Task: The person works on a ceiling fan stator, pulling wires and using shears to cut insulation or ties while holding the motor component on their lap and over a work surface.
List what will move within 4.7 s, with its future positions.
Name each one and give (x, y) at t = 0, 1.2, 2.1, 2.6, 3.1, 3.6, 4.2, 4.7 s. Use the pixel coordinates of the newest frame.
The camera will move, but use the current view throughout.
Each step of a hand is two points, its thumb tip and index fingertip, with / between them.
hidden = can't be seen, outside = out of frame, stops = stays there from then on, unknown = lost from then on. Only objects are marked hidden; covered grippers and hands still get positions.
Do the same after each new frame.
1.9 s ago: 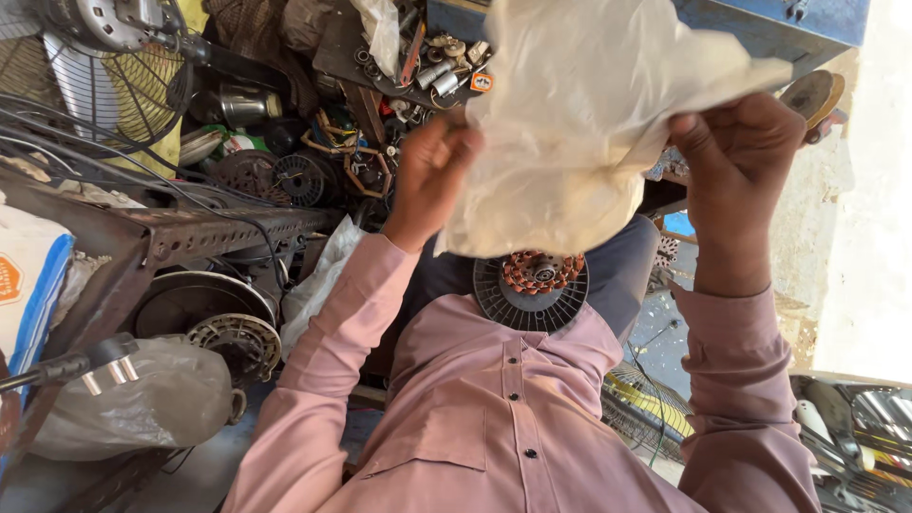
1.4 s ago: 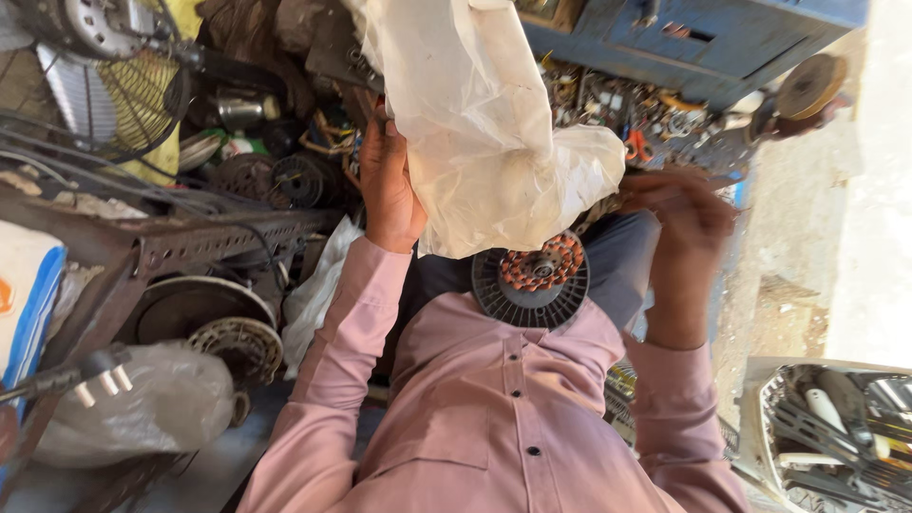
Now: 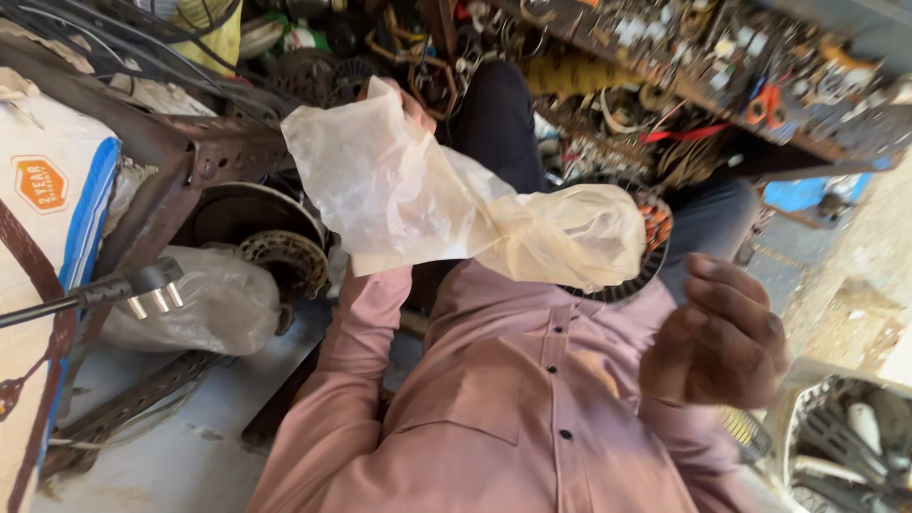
translucent white plastic bag: (442, 200) (480, 135) (587, 77) (605, 45) (632, 19) (505, 51) (508, 68) (500, 52)
left hand: (401, 95)/(405, 83) (429, 60)/(420, 21) (444, 88)/(447, 85) (403, 56)/(416, 43) (418, 43)/(430, 26) (394, 102)/(421, 35) (333, 50)/(381, 22) (434, 150)/(425, 83)
right hand: (661, 287)/(671, 278) (555, 248)/(545, 231) (723, 185)/(702, 151) (699, 185)/(689, 155) (702, 174)/(683, 134) (615, 224)/(595, 175) (554, 220)/(548, 143) (533, 217)/(524, 146)

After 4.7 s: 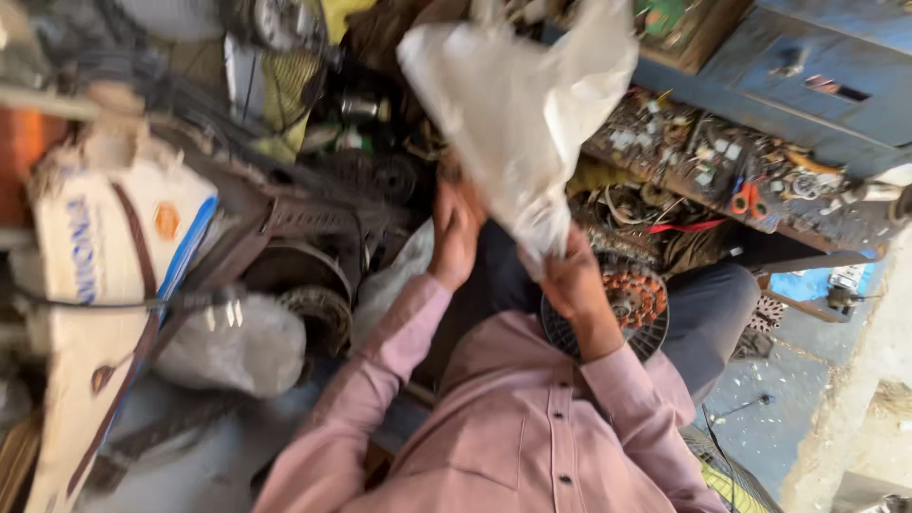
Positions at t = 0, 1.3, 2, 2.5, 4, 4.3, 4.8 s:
translucent white plastic bag: (516, 121) (515, 143) (488, 189) (406, 252) (416, 264) stops
bunch of small white insulation pieces: hidden hidden (547, 285) (624, 347) (608, 344) stops
left hand: (458, 199)/(453, 146) (473, 204)/(493, 186) (441, 179)/(479, 175) (383, 260)/(401, 261) (588, 338)/(588, 328) (627, 326)/(613, 325) (600, 322)/(588, 318)
right hand: (547, 262)/(538, 199) (555, 216)/(523, 200) (583, 261)/(543, 254) (653, 343)/(629, 317) (626, 335)/(631, 328) (616, 336)/(631, 330) (747, 187)/(760, 174)

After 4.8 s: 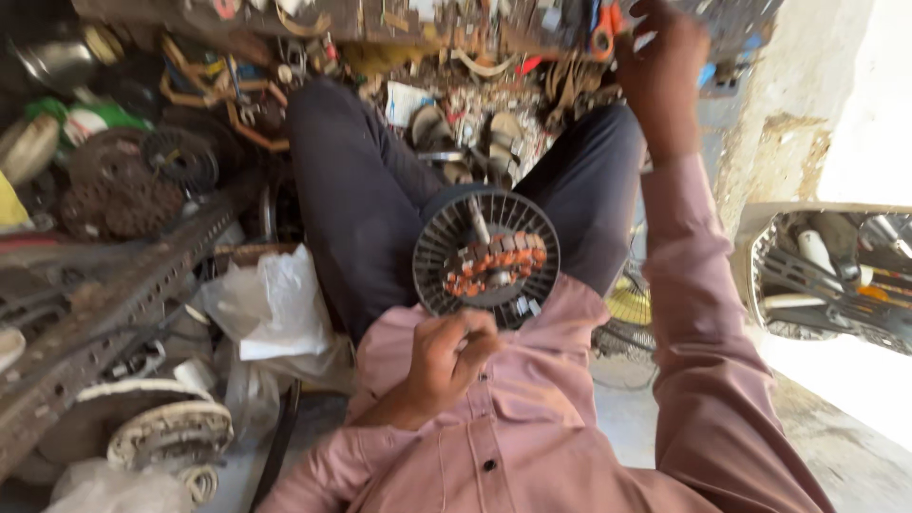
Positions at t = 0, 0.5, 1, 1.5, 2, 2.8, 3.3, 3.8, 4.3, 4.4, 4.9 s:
orange-handled scissors: (610, 21) (631, 22) (608, 327) (530, 425) (531, 419) (536, 404) (588, 309) (544, 317) (540, 360) (542, 369) (536, 419)
left hand: (503, 341)/(489, 335) (494, 354)/(479, 355) (504, 428)/(512, 410) (503, 376)/(492, 368) (502, 369)/(488, 364) (496, 363)/(477, 351) (441, 313)/(436, 313) (439, 291)/(422, 298) (526, 394)/(510, 359) (528, 392)/(517, 369) (524, 441)/(530, 415)
right hand: (616, 38)/(627, 12) (617, 46)/(631, 19) (585, 332)/(594, 294) (513, 440)/(506, 389) (519, 435)/(512, 391) (535, 415)/(534, 397) (565, 304)/(577, 285) (537, 311)/(543, 295) (520, 369)/(522, 342) (525, 375)/(525, 349) (542, 409)/(526, 398)

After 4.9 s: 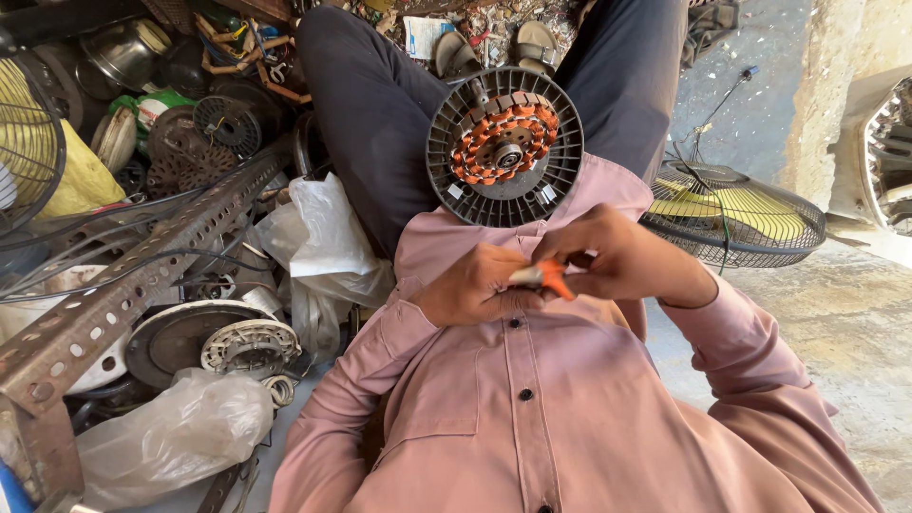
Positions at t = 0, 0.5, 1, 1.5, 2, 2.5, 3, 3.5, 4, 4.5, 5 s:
orange-handled scissors: (546, 276) (539, 262) (540, 261) (550, 260) (566, 222) (552, 202) (565, 189) (560, 209) (547, 264) (552, 262) (558, 242)
left hand: (543, 310)/(549, 287) (497, 234)/(498, 242) (506, 241)/(505, 237) (501, 235)/(507, 248) (480, 225)/(491, 240) (457, 190)/(446, 190) (534, 230)/(518, 225) (509, 233)/(507, 234) (509, 233)/(500, 236) (510, 236)/(499, 244) (499, 223)/(499, 245)
right hand: (562, 281)/(543, 270) (531, 301)/(534, 269) (541, 299)/(532, 265) (557, 290)/(548, 263) (558, 238)/(559, 230) (563, 204)/(549, 183) (541, 222)/(548, 193) (528, 238)/(536, 216) (543, 309)/(537, 266) (555, 301)/(544, 261) (579, 259)/(565, 249)

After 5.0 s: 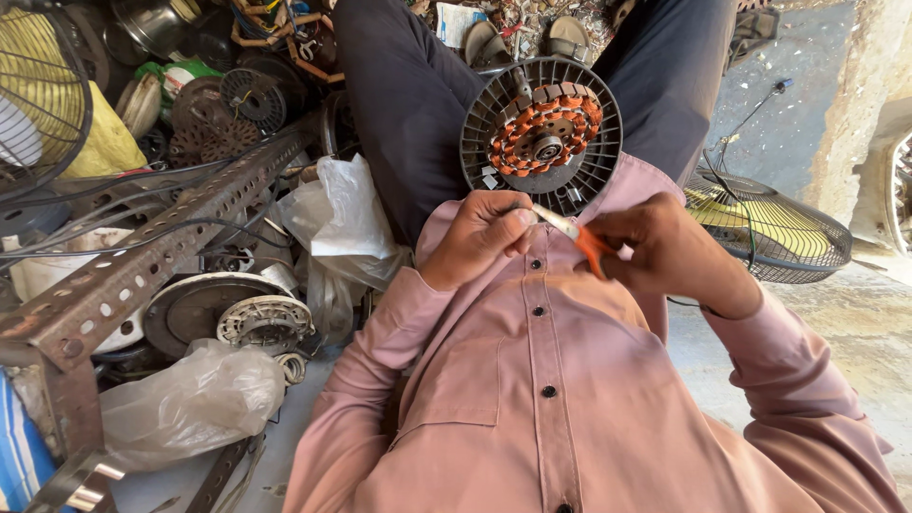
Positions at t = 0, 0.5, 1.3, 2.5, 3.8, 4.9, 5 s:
orange-handled scissors: (583, 241) (591, 168) (607, 201) (577, 257) (576, 210) (604, 194) (626, 204)
left hand: (528, 216)/(525, 239) (476, 171)/(468, 171) (577, 229)/(570, 217) (543, 216)/(539, 211) (470, 188)/(471, 191) (521, 209)/(517, 206) (534, 214)/(531, 205)
right hand: (603, 260)/(589, 249) (563, 171)/(598, 142) (588, 226)/(583, 202) (567, 297)/(569, 264) (587, 215)/(577, 189) (594, 204)/(596, 179) (613, 231)/(615, 218)

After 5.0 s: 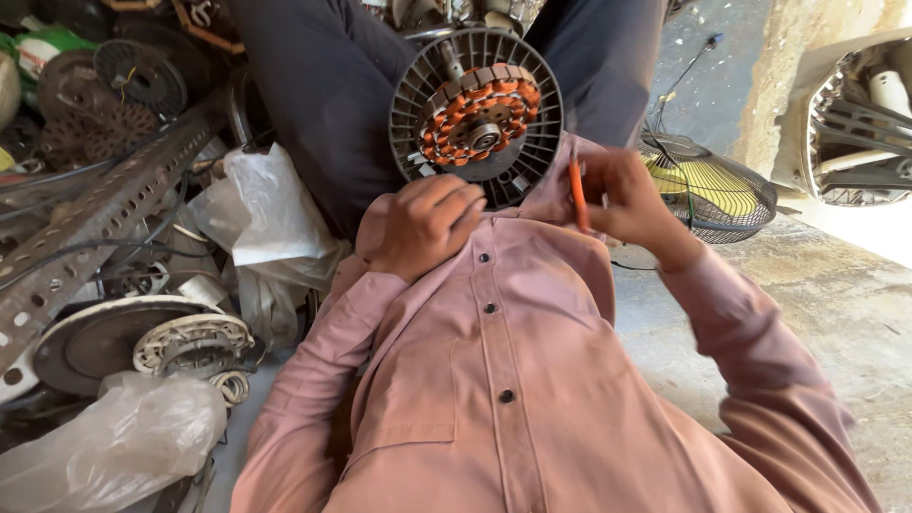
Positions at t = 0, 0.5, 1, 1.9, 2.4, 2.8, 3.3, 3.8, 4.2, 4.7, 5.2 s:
orange-handled scissors: (576, 182) (565, 220) (557, 221) (552, 229) (553, 221) (556, 233) (558, 244) (526, 246) (530, 238) (526, 246) (531, 234)
left hand: (481, 204)/(477, 196) (510, 185)/(511, 178) (508, 189)/(512, 182) (507, 186)/(513, 180) (509, 188)/(510, 187) (514, 186)/(507, 178) (484, 194)/(479, 208) (492, 216)/(487, 220) (491, 213)/(483, 224) (489, 215)/(490, 221) (489, 208)/(481, 220)
right hand: (565, 212)/(566, 197) (579, 219)/(567, 249) (562, 228)/(554, 250) (558, 235)/(552, 259) (560, 225)/(554, 248) (555, 251)/(547, 263) (552, 290)/(565, 269) (522, 288)/(559, 266) (528, 267)/(562, 255) (522, 289)/(560, 265) (531, 260)/(563, 255)

